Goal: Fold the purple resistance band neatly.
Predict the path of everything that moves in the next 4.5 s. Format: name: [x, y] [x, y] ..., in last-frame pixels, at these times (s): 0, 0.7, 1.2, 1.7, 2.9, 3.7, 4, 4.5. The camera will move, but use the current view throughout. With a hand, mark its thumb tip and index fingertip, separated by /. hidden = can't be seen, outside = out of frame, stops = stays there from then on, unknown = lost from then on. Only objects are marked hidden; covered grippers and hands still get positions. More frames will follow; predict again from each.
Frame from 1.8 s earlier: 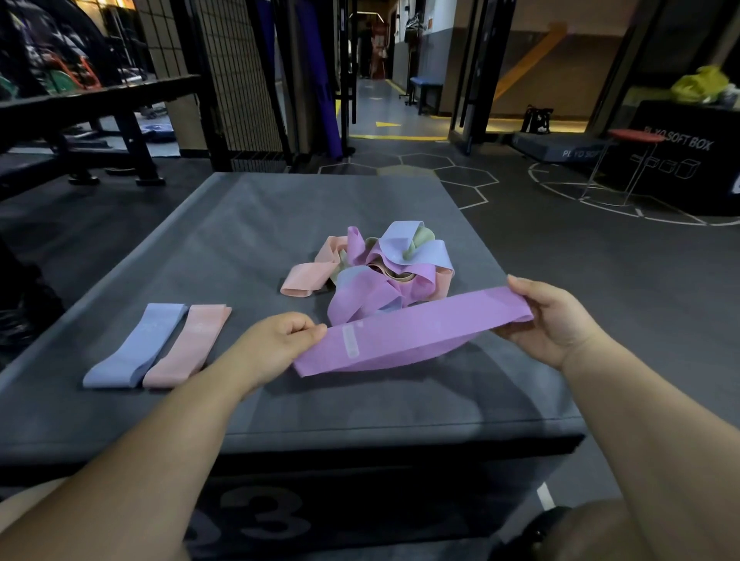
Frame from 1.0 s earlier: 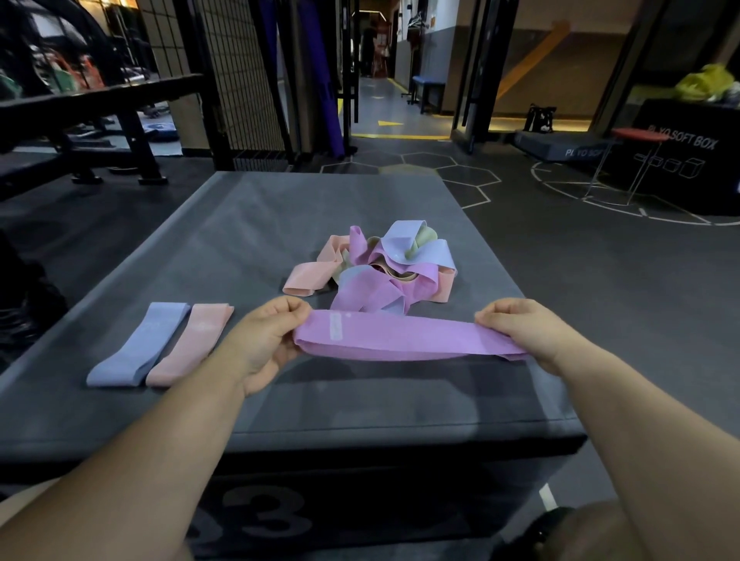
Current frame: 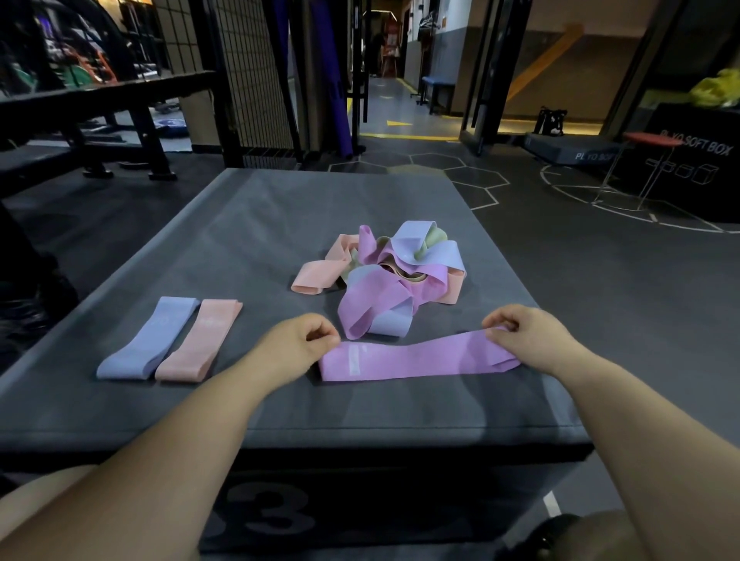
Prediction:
purple resistance band: [419, 359] [401, 353] [394, 359] [396, 362] [406, 369] [407, 369] [405, 371] [384, 373]
left hand: [335, 337]/[335, 344] [290, 325]/[311, 326] [307, 346]/[299, 348] [302, 349]/[287, 335] [297, 363]/[302, 337] [290, 369]/[302, 349] [339, 373]/[348, 347] [358, 391]/[362, 348]
right hand: [491, 332]/[484, 328] [492, 327]/[479, 330] [479, 349]/[482, 350] [484, 351]/[482, 332] [503, 355]/[510, 342] [513, 363]/[513, 340] [466, 354]/[456, 340] [397, 397]/[383, 350]

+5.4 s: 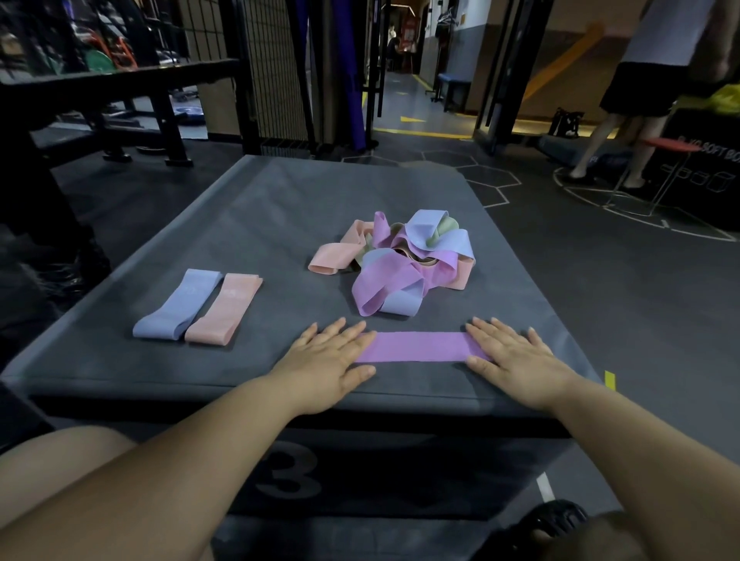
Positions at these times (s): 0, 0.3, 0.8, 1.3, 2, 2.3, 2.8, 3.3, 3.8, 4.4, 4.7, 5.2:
purple resistance band: [420, 347] [402, 346] [349, 347] [431, 340] [358, 348] [379, 335] [424, 342] [426, 347] [426, 347] [425, 348] [427, 347] [421, 332]
left hand: [370, 364]/[374, 326] [353, 336]/[351, 315] [319, 339]/[308, 341] [331, 329]/[318, 312] [345, 349]/[328, 295] [362, 354]/[359, 302] [391, 358]/[379, 309] [392, 362]/[379, 311] [394, 365]/[383, 316] [382, 335]/[371, 329] [382, 342]/[373, 333] [375, 330]/[374, 314]
right hand: [468, 355]/[466, 321] [451, 338]/[441, 322] [362, 346]/[355, 349] [325, 305]/[345, 343] [338, 308]/[331, 311] [394, 308]/[399, 314] [466, 326]/[468, 325] [467, 340]/[477, 338] [470, 345]/[475, 336] [466, 332]/[485, 349] [466, 338]/[473, 333] [467, 327]/[468, 324]

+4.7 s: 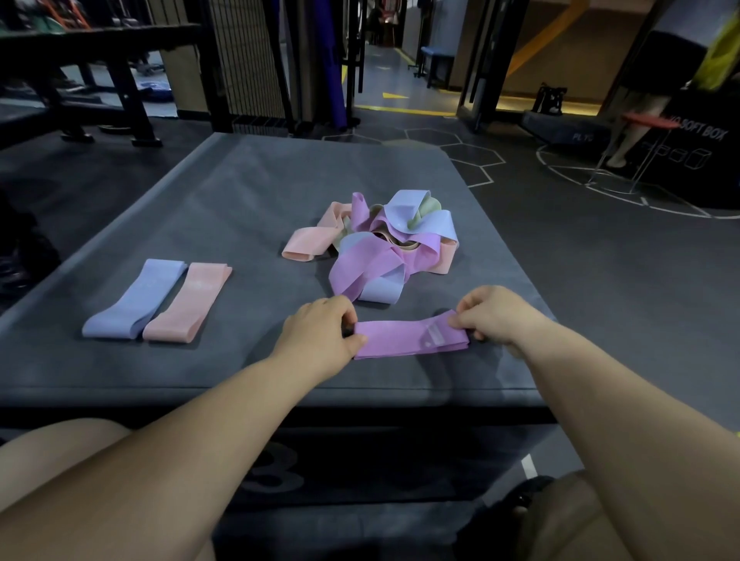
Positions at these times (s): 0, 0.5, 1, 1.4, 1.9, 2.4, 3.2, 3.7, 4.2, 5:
purple resistance band: [409, 337] [403, 321] [404, 319] [399, 316] [402, 332] [402, 331] [401, 331] [399, 331] [401, 333] [345, 303]
left hand: [362, 333]/[352, 324] [354, 321]/[353, 303] [354, 320]/[355, 312] [349, 319]/[351, 309] [332, 342]/[361, 340] [371, 335]/[385, 313] [370, 359]/[378, 317] [360, 326]/[367, 300] [356, 321]/[349, 321] [299, 333]/[295, 333]
right hand: [451, 325]/[457, 320] [451, 314]/[452, 311] [453, 324]/[449, 308] [453, 319]/[447, 311] [451, 340]/[438, 332] [417, 350]/[419, 307] [429, 359]/[430, 304] [441, 314]/[448, 286] [451, 328]/[459, 343] [388, 268]/[387, 260]

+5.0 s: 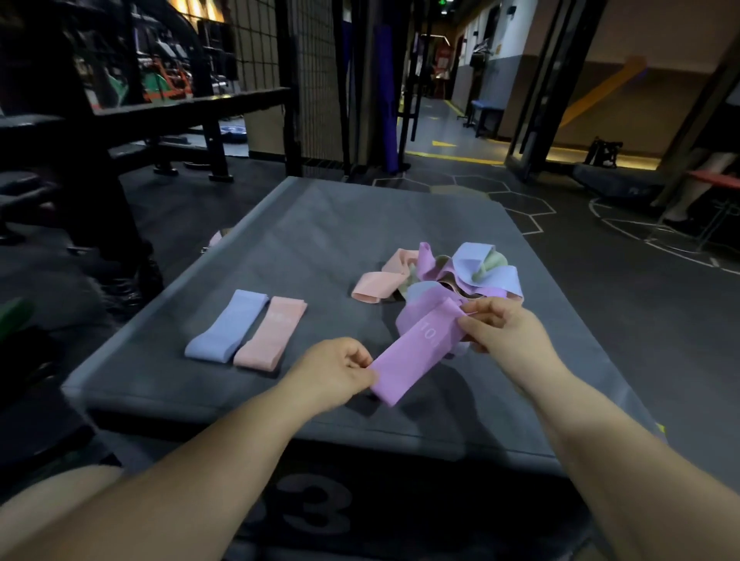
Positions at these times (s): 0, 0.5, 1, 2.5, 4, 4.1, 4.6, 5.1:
purple resistance band: [417, 350] [325, 338] [314, 335] [312, 338] [330, 337] stops
purple resistance band: [421, 304] [421, 304] [421, 304] [421, 304] [437, 305] [436, 308] [440, 319] [458, 345]
left hand: [373, 376]/[370, 374] [303, 368]/[296, 365] [295, 352]/[288, 349] [309, 351]/[307, 323] [434, 325]/[403, 293] [432, 326]/[405, 300] [425, 321]/[407, 337] [454, 353]/[426, 362]
right hand: [460, 320]/[460, 312] [355, 301]/[352, 297] [345, 303]/[337, 302] [322, 327]/[322, 299] [492, 340]/[486, 345] [488, 338]/[482, 347] [466, 323]/[458, 340] [463, 308]/[454, 315]

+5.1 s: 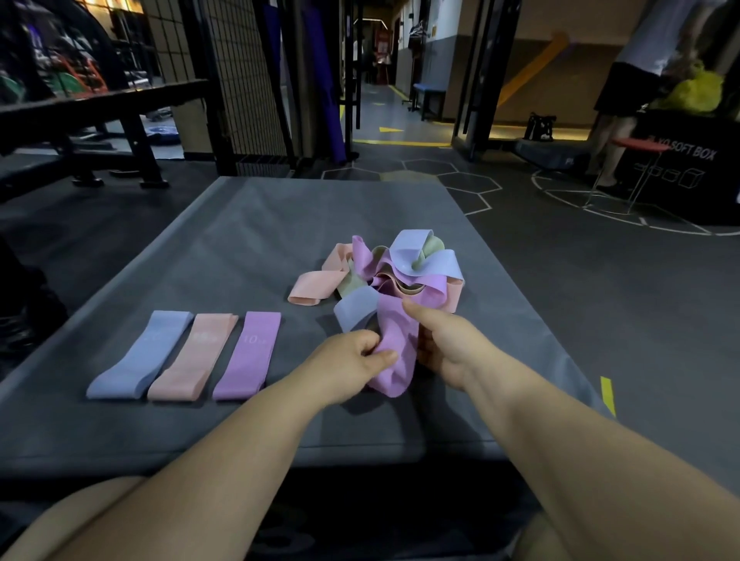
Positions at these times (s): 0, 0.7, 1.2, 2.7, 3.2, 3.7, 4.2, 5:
purple resistance band: [395, 341] [424, 344] [448, 355] [460, 368] [442, 367] [433, 379] [427, 394] [409, 393]
left hand: [393, 350]/[363, 365] [423, 385]/[401, 378] [436, 401]/[422, 389] [429, 373]/[423, 347] [357, 346]/[364, 345] [331, 368]/[337, 368] [327, 373]/[317, 366] [359, 397]/[354, 392]
right hand: [399, 302]/[392, 310] [431, 301]/[421, 310] [456, 299]/[442, 307] [459, 316]/[436, 316] [467, 392]/[448, 359] [500, 374]/[498, 372] [516, 379]/[523, 378] [436, 400]/[437, 395]

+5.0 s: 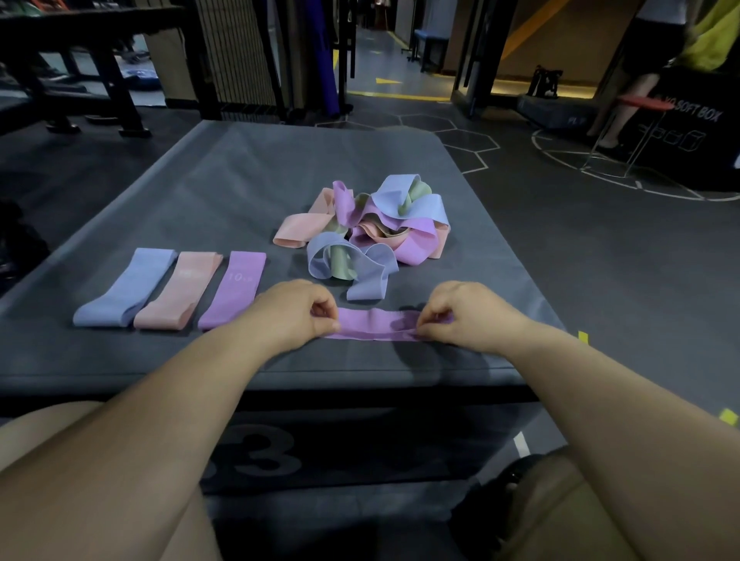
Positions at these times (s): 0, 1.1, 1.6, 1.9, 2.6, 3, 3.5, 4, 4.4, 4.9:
purple resistance band: [387, 324] [416, 319] [420, 315] [408, 311] [406, 313] [407, 302] [411, 306] [409, 320] [405, 325] [397, 325]
left hand: [341, 329]/[336, 323] [394, 321]/[364, 327] [373, 311]/[366, 313] [358, 297]/[350, 302] [330, 269]/[321, 287] [309, 295]/[302, 286] [299, 314]/[297, 299] [293, 328]/[315, 309] [295, 323]/[313, 308] [314, 319]/[330, 295]
right hand: [414, 333]/[416, 329] [447, 312]/[425, 305] [438, 305]/[436, 302] [449, 296]/[445, 294] [470, 291]/[490, 297] [492, 289]/[494, 288] [507, 292]/[506, 296] [504, 303]/[506, 301] [497, 306]/[503, 303] [457, 309]/[448, 304]

